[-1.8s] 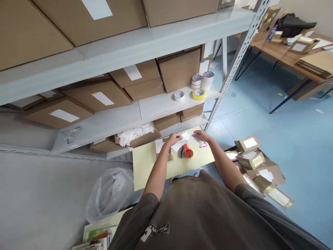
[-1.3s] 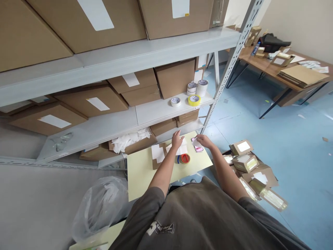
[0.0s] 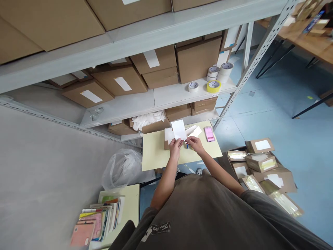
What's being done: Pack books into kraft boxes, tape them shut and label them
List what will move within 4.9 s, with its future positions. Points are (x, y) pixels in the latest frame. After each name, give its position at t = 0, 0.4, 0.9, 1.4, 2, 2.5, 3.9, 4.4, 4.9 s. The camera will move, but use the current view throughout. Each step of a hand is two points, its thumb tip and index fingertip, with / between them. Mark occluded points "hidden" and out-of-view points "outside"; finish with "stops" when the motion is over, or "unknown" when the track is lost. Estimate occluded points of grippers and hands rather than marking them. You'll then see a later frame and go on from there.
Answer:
white shipping label: (178, 130) (179, 131) (182, 135) (182, 141) (170, 144) (152, 138) (166, 139) (173, 140) (174, 141)
left hand: (180, 137)/(179, 138) (181, 139)/(180, 139) (184, 140)/(179, 136) (178, 139)/(182, 143) (168, 142)/(170, 145) (130, 138)/(135, 140) (163, 144)/(163, 144) (169, 144)/(171, 146) (171, 146)/(172, 147)
right hand: (186, 140)/(186, 140) (187, 141)/(187, 141) (188, 141)/(188, 142) (186, 143)/(187, 144) (170, 141)/(174, 142) unknown

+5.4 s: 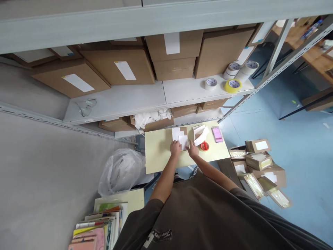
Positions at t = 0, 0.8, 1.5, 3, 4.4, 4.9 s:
small kraft box: (180, 138) (169, 137) (213, 132) (266, 161) (269, 176) (269, 176)
strip of white labels: (201, 134) (201, 134) (201, 134) (201, 134) (192, 130) (191, 131)
left hand: (181, 144)/(180, 143) (170, 147)/(163, 140) (212, 144)/(209, 130) (265, 153)/(264, 144) (192, 138)/(186, 131) (195, 143)/(194, 137)
right hand: (185, 146)/(188, 141) (173, 147)/(175, 142) (218, 150)/(222, 143) (289, 164)/(292, 159) (199, 146)/(199, 146) (202, 151)/(203, 146)

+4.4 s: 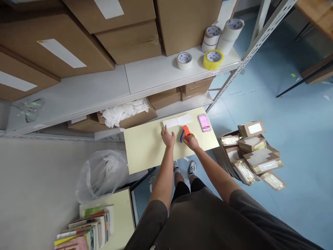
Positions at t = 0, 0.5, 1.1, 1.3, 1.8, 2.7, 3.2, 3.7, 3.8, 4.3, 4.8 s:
orange and blue tape dispenser: (186, 134) (188, 137) (180, 130) (172, 135) (168, 131) (173, 116) (174, 109) (166, 76) (164, 74) (160, 75) (163, 75)
left hand: (173, 131)/(166, 125) (176, 138)/(175, 131) (155, 129)/(158, 124) (155, 143)/(161, 137) (147, 138)/(155, 137) (149, 121)/(158, 119) (139, 110)/(146, 108) (141, 126)/(115, 113) (140, 128)/(120, 115) (134, 144)/(127, 131) (134, 165)/(130, 156)
right hand: (182, 140)/(184, 140) (187, 145)/(188, 139) (179, 139)/(187, 137) (177, 139)/(181, 140) (170, 136)/(172, 133) (178, 122)/(179, 117) (179, 117)/(180, 113) (171, 84)/(166, 78) (168, 80)/(163, 73) (164, 81)/(157, 69) (163, 134)/(157, 124)

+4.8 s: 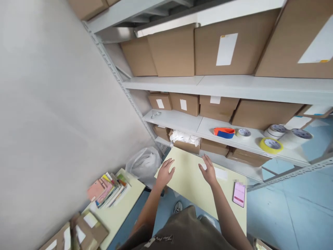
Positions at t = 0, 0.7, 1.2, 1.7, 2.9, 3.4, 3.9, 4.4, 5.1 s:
small salmon-pink book: (95, 190) (95, 190) (95, 190) (92, 201) (183, 162) (195, 160) (188, 151) (189, 150) (187, 163)
left hand: (173, 167)/(175, 160) (129, 191)/(131, 183) (93, 209)/(92, 203) unknown
right hand: (200, 165)/(201, 156) (153, 174)/(152, 167) (112, 189)/(109, 184) (103, 203)/(100, 201) (185, 170)/(188, 165) (195, 167)/(198, 161) (188, 158)/(193, 154) (187, 159)/(190, 153) (189, 166)/(193, 165)

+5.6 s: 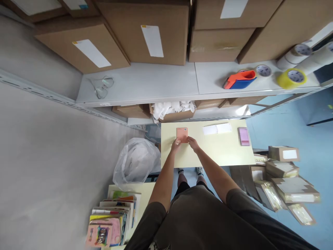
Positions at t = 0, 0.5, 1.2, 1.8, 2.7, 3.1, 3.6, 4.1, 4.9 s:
orange and blue tape dispenser: (240, 80) (240, 80) (240, 80) (237, 81) (234, 148) (235, 150) (235, 155) stops
small salmon-pink book: (182, 135) (167, 132) stops
right hand: (185, 138)/(185, 138) (173, 137)/(173, 134) (238, 120)/(236, 113) (238, 88)/(234, 81) (236, 154)/(233, 152) (234, 156)/(233, 151) (177, 160)/(172, 152) (145, 161)/(141, 156) (141, 160)/(135, 156)

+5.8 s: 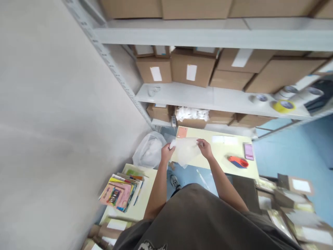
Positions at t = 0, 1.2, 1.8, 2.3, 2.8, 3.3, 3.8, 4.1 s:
white foam wrap sheet: (186, 149) (194, 152) (197, 152) (198, 153) (195, 155) (197, 155) (197, 153) (199, 152)
left hand: (174, 147)/(174, 145) (174, 146)/(174, 146) (176, 149)/(177, 145) (182, 146)/(182, 145) (178, 142)/(178, 148) (181, 150)/(181, 145) (180, 148)/(182, 148) (180, 143)/(183, 142)
right hand: (199, 145)/(196, 142) (215, 157)/(220, 156) (237, 165)/(240, 160) (215, 160)/(214, 155) (216, 168)/(215, 159) (216, 165)/(216, 157) (217, 154)/(217, 147) (222, 150)/(220, 149)

